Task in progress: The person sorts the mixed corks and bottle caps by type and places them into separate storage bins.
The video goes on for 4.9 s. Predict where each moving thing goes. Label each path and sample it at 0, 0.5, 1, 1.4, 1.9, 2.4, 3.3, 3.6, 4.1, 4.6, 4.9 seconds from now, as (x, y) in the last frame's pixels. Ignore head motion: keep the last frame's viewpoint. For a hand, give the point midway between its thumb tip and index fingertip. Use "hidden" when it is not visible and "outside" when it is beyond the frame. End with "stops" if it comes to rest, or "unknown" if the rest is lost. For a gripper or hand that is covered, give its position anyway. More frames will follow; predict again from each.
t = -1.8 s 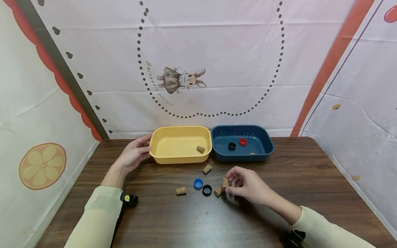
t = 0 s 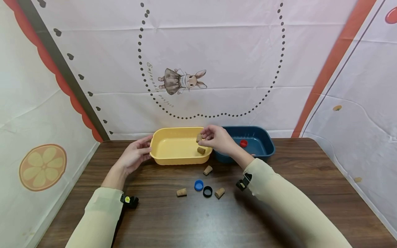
brown cork: (199, 138) (191, 140) (188, 146) (188, 151) stops
right hand: (197, 140) (189, 142) (186, 144) (188, 143) (194, 145) (201, 153) (214, 180) (217, 188) (218, 193) stops

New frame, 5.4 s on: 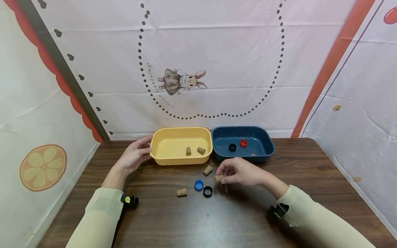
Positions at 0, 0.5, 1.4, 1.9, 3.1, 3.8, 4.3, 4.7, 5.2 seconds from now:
brown cork: (219, 178) (213, 161) (203, 141) (197, 136) hidden (198, 141) stops
right hand: (217, 180) (212, 162) (200, 142) (194, 138) (191, 137) (196, 144) (204, 155) (206, 166) (205, 169)

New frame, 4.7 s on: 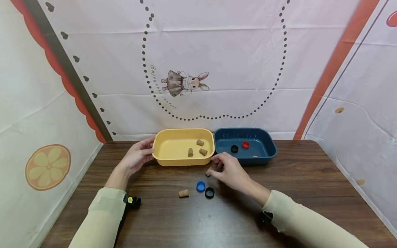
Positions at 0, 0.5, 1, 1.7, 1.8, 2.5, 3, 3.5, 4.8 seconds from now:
brown cork: (209, 172) (210, 171) (210, 171) (210, 169) (210, 169) (213, 158) (212, 148) (207, 142) (197, 149)
right hand: (208, 167) (207, 170) (205, 174) (205, 172) (205, 171) (208, 159) (208, 150) (203, 143) (194, 139)

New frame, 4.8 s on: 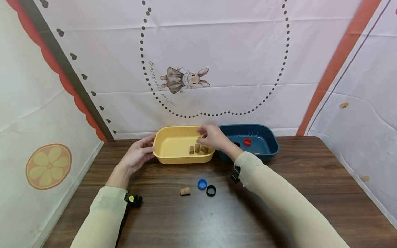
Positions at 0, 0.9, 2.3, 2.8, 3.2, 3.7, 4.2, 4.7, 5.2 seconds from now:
black bottle cap: (211, 190) (211, 190) (211, 190) (211, 190) (211, 190) (212, 190) (213, 188) (217, 178) (222, 166)
right hand: (195, 136) (197, 147) (210, 184) (209, 190) (209, 191) (209, 191) (211, 190) (215, 179) (221, 168)

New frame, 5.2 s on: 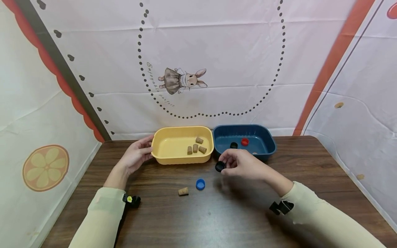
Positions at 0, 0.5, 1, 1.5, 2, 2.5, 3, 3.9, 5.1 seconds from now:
black bottle cap: (220, 166) (225, 153) (227, 143) (226, 136) (225, 136) (224, 143) stops
right hand: (218, 168) (224, 154) (225, 145) (224, 137) (223, 137) (223, 137) (224, 137) (222, 142) (206, 172)

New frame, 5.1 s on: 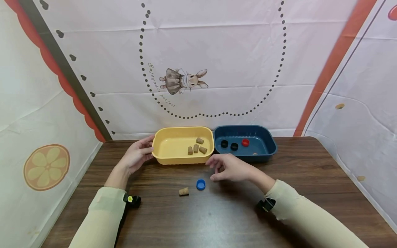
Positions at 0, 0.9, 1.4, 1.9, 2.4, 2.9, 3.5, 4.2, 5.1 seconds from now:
blue bottle cap: (200, 185) (200, 185) (200, 185) (203, 180) (207, 173) (212, 166) (220, 158) (231, 150) (243, 145)
right hand: (206, 172) (196, 185) (197, 187) (199, 182) (203, 175) (209, 168) (216, 159) (228, 151) (240, 145)

